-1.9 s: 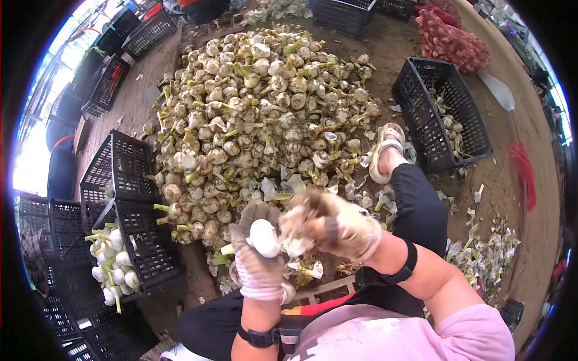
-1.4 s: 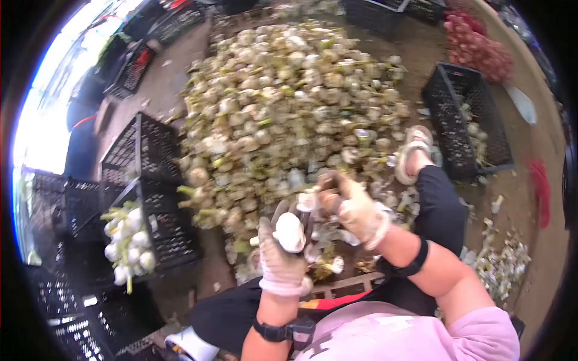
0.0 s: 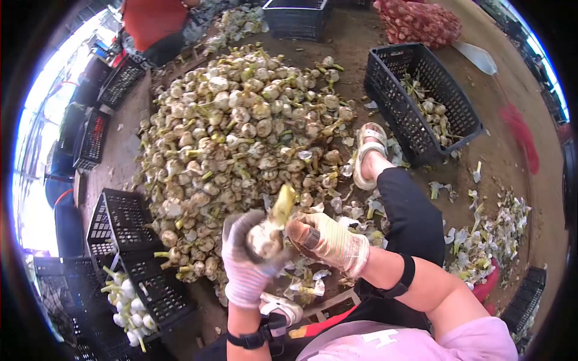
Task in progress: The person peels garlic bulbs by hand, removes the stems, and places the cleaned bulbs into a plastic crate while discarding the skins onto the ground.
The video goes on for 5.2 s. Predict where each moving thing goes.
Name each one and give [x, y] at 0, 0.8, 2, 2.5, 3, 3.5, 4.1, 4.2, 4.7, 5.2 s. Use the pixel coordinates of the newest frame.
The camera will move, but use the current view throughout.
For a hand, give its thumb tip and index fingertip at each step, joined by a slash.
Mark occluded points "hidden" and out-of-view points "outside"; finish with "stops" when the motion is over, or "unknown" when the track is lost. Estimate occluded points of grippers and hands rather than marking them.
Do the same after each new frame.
garlic bulb: [266, 240] [266, 292] [265, 281] [252, 281] [250, 279] [210, 303] [251, 298] [254, 302] [217, 312] [245, 300]
left hand: [296, 248]/[262, 216] [291, 295]/[255, 274] [280, 286]/[252, 272] [258, 292]/[246, 264] [256, 275]/[249, 257] [196, 298]/[192, 265] [236, 308]/[247, 258] [234, 309]/[258, 266] [178, 296]/[202, 267] [214, 277]/[247, 254]
right hand: [285, 231]/[284, 243] [270, 279]/[267, 283] [270, 273]/[255, 260] [278, 269]/[258, 251] [278, 283]/[259, 275] [293, 262]/[274, 250] [267, 310]/[277, 291] [269, 310]/[282, 297] [281, 320]/[292, 317] [263, 305]/[240, 283]

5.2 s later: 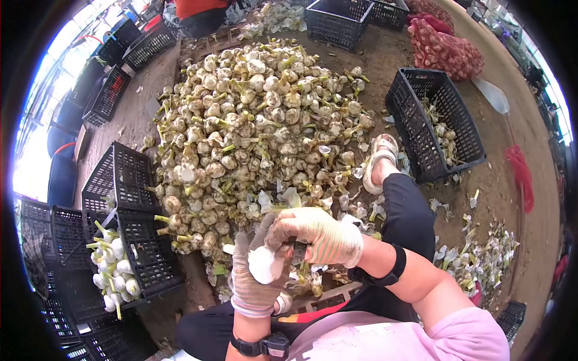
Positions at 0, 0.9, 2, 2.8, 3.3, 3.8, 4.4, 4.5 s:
garlic bulb: [266, 264] [245, 238] [257, 264] [259, 264] hidden hidden hidden hidden
left hand: [240, 234]/[276, 218] [228, 245]/[234, 215] [249, 284]/[250, 241] [243, 277]/[249, 258] [127, 273]/[126, 275] [96, 311]/[99, 317] [98, 282]/[95, 286] [96, 273]/[91, 280]
right hand: [289, 267]/[268, 243] [283, 238]/[278, 229] [291, 248]/[294, 245] [267, 237]/[258, 226] [267, 275]/[272, 265] [232, 266]/[245, 239] [204, 265]/[223, 241] [197, 266]/[220, 247]

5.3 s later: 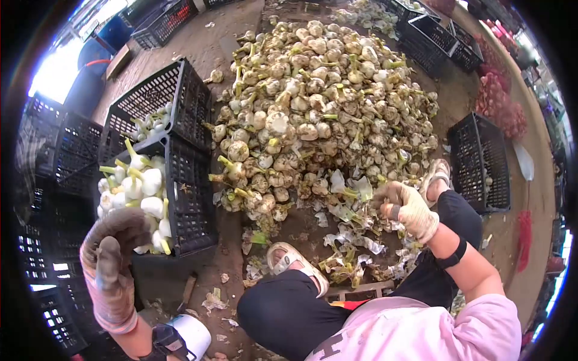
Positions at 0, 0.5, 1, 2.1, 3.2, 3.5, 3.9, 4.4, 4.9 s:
garlic bulb: hidden hidden [324, 190] [396, 224] [377, 218] [401, 224] [361, 220] [215, 216] hidden
garlic bulb: hidden hidden hidden hidden hidden hidden hidden [371, 210] [344, 214]
left hand: [100, 238]/[124, 209] [280, 200]/[284, 189] [337, 204]/[324, 183] [381, 206]/[375, 196] [375, 221]/[355, 207] [390, 237]/[384, 203] [336, 230]/[344, 198] [211, 241]/[210, 195] [318, 221]/[321, 218]
right hand: [385, 209]/[391, 206] [418, 201]/[404, 195] [411, 197]/[400, 178] [424, 215]/[408, 216] [423, 206]/[408, 201] [440, 186]/[424, 186] [417, 237]/[399, 191] [394, 212]/[383, 205] [378, 243]/[380, 227]

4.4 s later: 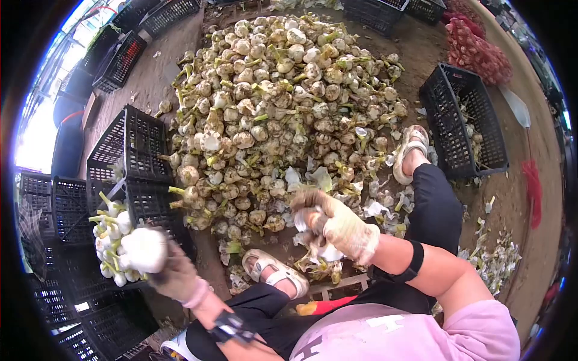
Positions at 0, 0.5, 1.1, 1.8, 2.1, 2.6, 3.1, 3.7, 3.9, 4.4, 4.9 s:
garlic bulb: [275, 222] [279, 221] [320, 252] [358, 248] [347, 244] [342, 237] [356, 214] [358, 264] [365, 249] [361, 239] hidden
left hand: [144, 270]/[139, 234] [273, 226]/[276, 222] [324, 256]/[301, 217] [328, 259]/[297, 207] [343, 258]/[306, 216] [337, 238]/[303, 202] [321, 217]/[293, 191] [306, 242]/[294, 200] [313, 230]/[294, 200] [290, 251]/[285, 219] [210, 209]/[212, 207]
right hand: [305, 221]/[295, 212] [316, 249]/[320, 228] [319, 227]/[309, 228] [349, 227]/[322, 218] [341, 223]/[334, 244] [335, 216]/[319, 209] [337, 225]/[322, 215] [334, 256]/[314, 217] [334, 231]/[322, 216] [360, 176]/[344, 161] [334, 273]/[334, 254]

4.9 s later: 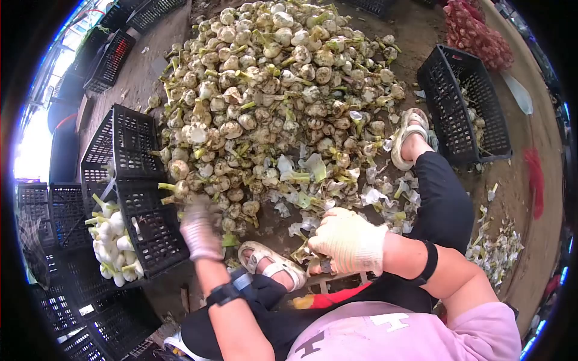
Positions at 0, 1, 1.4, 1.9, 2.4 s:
garlic bulb: hidden [310, 240] [306, 246] [295, 203] [312, 265]
left hand: [197, 204]/[200, 201] [340, 251]/[288, 213] [334, 251]/[289, 225] [298, 219]/[286, 192] [295, 255]/[306, 201]
right hand: [326, 269]/[326, 249] [324, 214]/[306, 228] [324, 231]/[307, 219] [323, 218]/[305, 209] [330, 187]/[321, 176]

